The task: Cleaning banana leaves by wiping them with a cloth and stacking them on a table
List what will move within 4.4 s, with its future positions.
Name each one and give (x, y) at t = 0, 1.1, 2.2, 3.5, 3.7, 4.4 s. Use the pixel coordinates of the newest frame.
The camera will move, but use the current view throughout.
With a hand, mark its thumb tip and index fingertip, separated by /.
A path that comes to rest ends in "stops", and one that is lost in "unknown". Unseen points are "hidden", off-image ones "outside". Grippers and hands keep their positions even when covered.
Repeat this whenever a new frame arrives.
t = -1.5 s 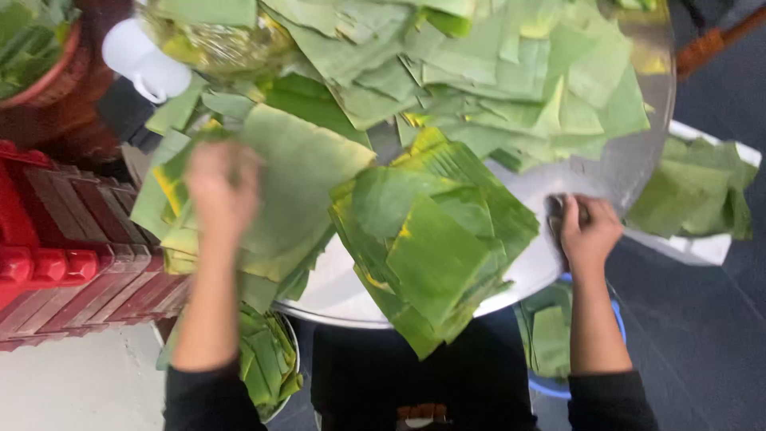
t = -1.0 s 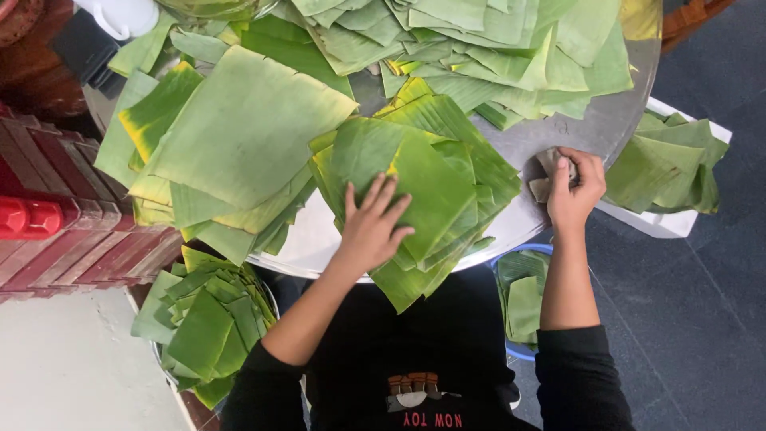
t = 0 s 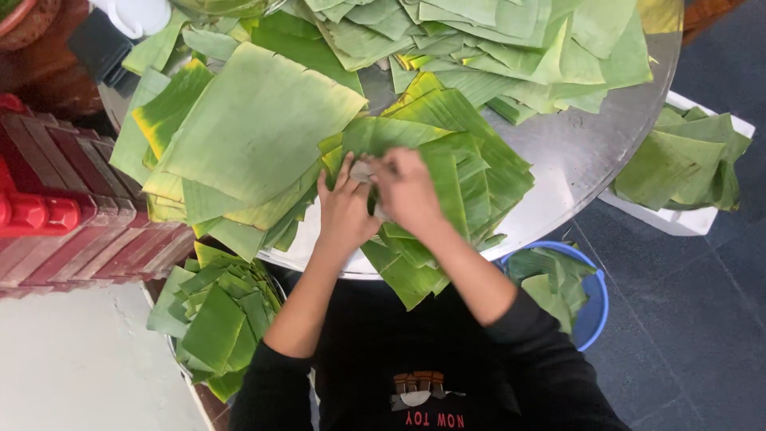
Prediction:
small grey cloth: (363, 174) (395, 194) (526, 177) (379, 224) (382, 252) (373, 192)
small square banana leaf: (433, 189) (433, 189) (415, 192) (411, 175) stops
left hand: (382, 210)/(372, 180) (400, 233)/(369, 171) (376, 179)/(381, 148) (386, 246)/(365, 186) (386, 233)/(363, 186) (382, 239)/(364, 188)
right hand: (389, 169)/(390, 162) (400, 205)/(395, 185) (538, 168)/(539, 157) (381, 236)/(369, 231) (388, 256)/(378, 259) (382, 207)/(373, 199)

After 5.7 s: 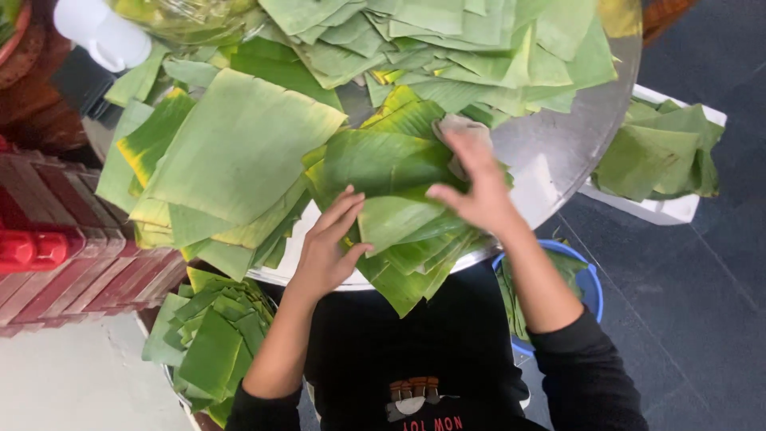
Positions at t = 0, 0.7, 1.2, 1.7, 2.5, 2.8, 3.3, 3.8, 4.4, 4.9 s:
small grey cloth: (462, 134) (467, 141) (467, 141) (467, 141) (458, 133) (492, 149) (360, 197) (377, 218) (349, 193) (399, 156)
small square banana leaf: (401, 220) (540, 289) (532, 282) (532, 282) hidden hidden hidden hidden hidden hidden
small angular banana leaf piece: (425, 248) (447, 213) (428, 195) (376, 176) (400, 214) (412, 207) (384, 180) stops
narrow banana leaf strip: hidden hidden hidden (427, 215) (530, 124) stops
left hand: (376, 247)/(364, 202) (439, 256)/(429, 221) (388, 220)/(403, 194) (363, 215)/(343, 197) (334, 237)/(330, 214) (335, 205)/(337, 188) (336, 216)/(331, 187) (358, 219)/(333, 179) (366, 220)/(343, 179) (370, 223)/(338, 177)
right hand: (423, 184)/(439, 126) (559, 286)/(561, 293) (566, 221)/(568, 216) (426, 230)/(424, 240) (463, 149)/(459, 147) (501, 160)/(505, 150) (366, 234)/(370, 214) (381, 221)/(372, 212) (354, 197)/(351, 185) (409, 159)/(411, 156)

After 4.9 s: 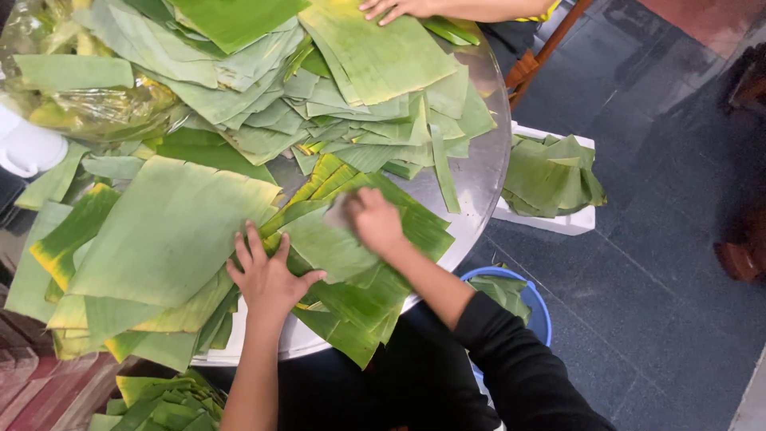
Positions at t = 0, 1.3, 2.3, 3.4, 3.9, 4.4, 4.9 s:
small grey cloth: (340, 211) (357, 252) (396, 225) (315, 270) (389, 179) (400, 185) (400, 185)
small angular banana leaf piece: (328, 244) (328, 244) (328, 253) (329, 233) (329, 233) (372, 238) (517, 301)
left hand: (323, 277)/(285, 239) (319, 279)/(278, 237) (305, 226)/(301, 214) (299, 265)/(294, 251) (313, 256)/(282, 233) (295, 247)/(277, 232) (269, 247)/(255, 238)
right hand: (350, 212)/(352, 209) (363, 262)/(365, 261) (403, 210)/(402, 205) (327, 272)/(331, 270) (391, 192)/(394, 174) (389, 229)/(391, 221) (528, 318)/(529, 312)

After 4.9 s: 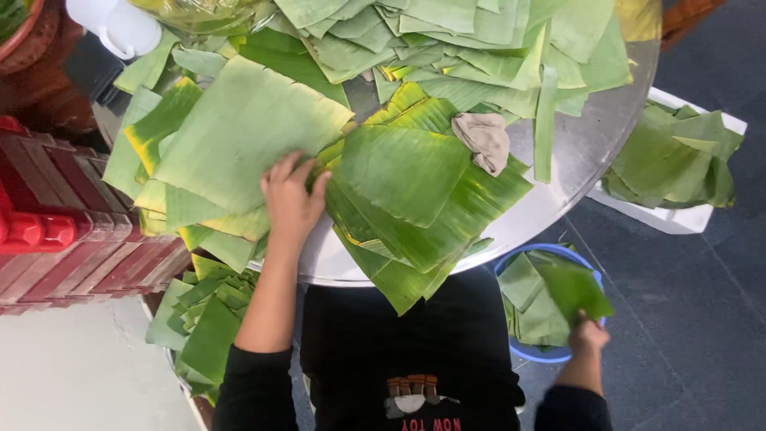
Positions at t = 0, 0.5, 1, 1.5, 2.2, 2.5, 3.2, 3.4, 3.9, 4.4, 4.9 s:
small grey cloth: (483, 140) (483, 140) (459, 171) (345, 171) (390, 211) (448, 173) (507, 174) (505, 171) (391, 154) (387, 120) (377, 267)
medium tapered banana leaf: (405, 171) (405, 171) (395, 176) (398, 187) (398, 187) (398, 187) (444, 185) (419, 204) (387, 196) stops
left hand: (330, 175)/(318, 162) (367, 190)/(349, 149) (441, 249)/(435, 232) (404, 270)/(401, 247) (401, 273)/(400, 246) (407, 268)/(403, 247) (395, 210)/(400, 202) (358, 171)/(363, 169) (349, 210)/(341, 192) (352, 213)/(342, 193) (355, 218)/(345, 193)
right hand: (580, 311)/(584, 305) (506, 148)/(514, 136) (461, 166)/(465, 152) (356, 171)/(352, 166) (434, 177)/(430, 168) (455, 181)/(456, 171) (504, 172)/(512, 162) (502, 170)/(510, 161) (401, 169)/(400, 161) (399, 131)/(398, 131) (407, 275)/(397, 279)

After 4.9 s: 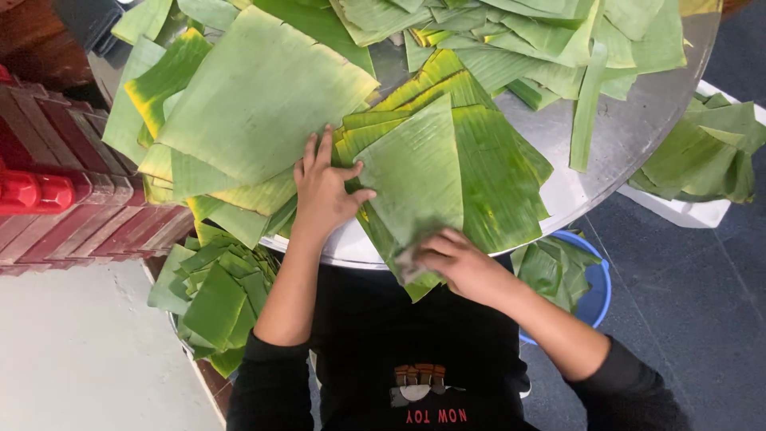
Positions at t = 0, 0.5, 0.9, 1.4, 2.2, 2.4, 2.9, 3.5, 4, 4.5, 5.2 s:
small grey cloth: (410, 261) (431, 250) (522, 178) (527, 152) (527, 152) (527, 152) (538, 190) (372, 137) (446, 113) (391, 170) (349, 285)
medium tapered banana leaf: (415, 174) (415, 174) (415, 174) (424, 183) (675, 140) stops
large ribbed banana leaf: (485, 186) (485, 186) (485, 186) (485, 186) (485, 186) (446, 205) (439, 182) (444, 175) stops
left hand: (373, 198)/(363, 169) (381, 205)/(359, 168) (377, 201)/(364, 152) (381, 198)/(377, 153) (387, 181)/(372, 128) (383, 168)/(374, 130) (366, 230)/(357, 212) (378, 233)/(369, 192) (385, 238)/(376, 192) (381, 240)/(362, 160) (364, 201)/(367, 154)
right hand: (430, 263)/(418, 266) (453, 259)/(432, 250) (512, 176)/(519, 162) (455, 126)/(453, 111) (600, 220)/(607, 218) (489, 156)/(517, 117) (534, 153)/(544, 146) (386, 144)/(380, 139) (449, 120)/(444, 117) (403, 170)/(402, 157) (367, 275)/(352, 272)

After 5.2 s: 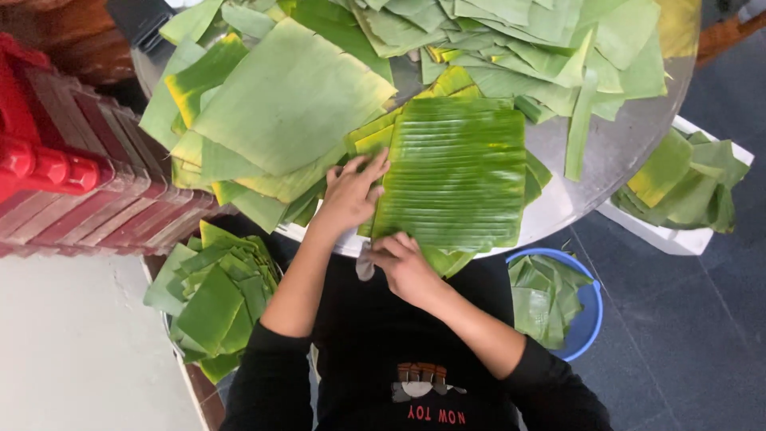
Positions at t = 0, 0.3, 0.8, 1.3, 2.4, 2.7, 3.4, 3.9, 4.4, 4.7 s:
small grey cloth: (366, 261) (383, 216) (551, 196) (552, 202) (371, 145) (400, 228) (390, 137) (381, 174) (390, 194) (504, 159)
large ribbed banana leaf: (455, 175) (455, 175) (455, 175) (450, 173) (474, 160) stops
left hand: (379, 193)/(385, 150) (390, 238)/(390, 168) (399, 257)/(411, 226) (378, 209)/(389, 208) (377, 175)/(371, 164) (379, 175)/(376, 157) (389, 200)/(365, 151) (386, 205)/(365, 147) (378, 202)/(365, 148) (391, 208)/(366, 148)
right hand: (377, 263)/(364, 259) (390, 221)/(385, 212) (554, 193)/(556, 180) (561, 196)/(562, 184) (380, 157)/(374, 146) (413, 242)/(399, 236) (398, 150)/(395, 150) (382, 191)/(378, 187) (389, 216)/(382, 200) (508, 178)/(504, 171)

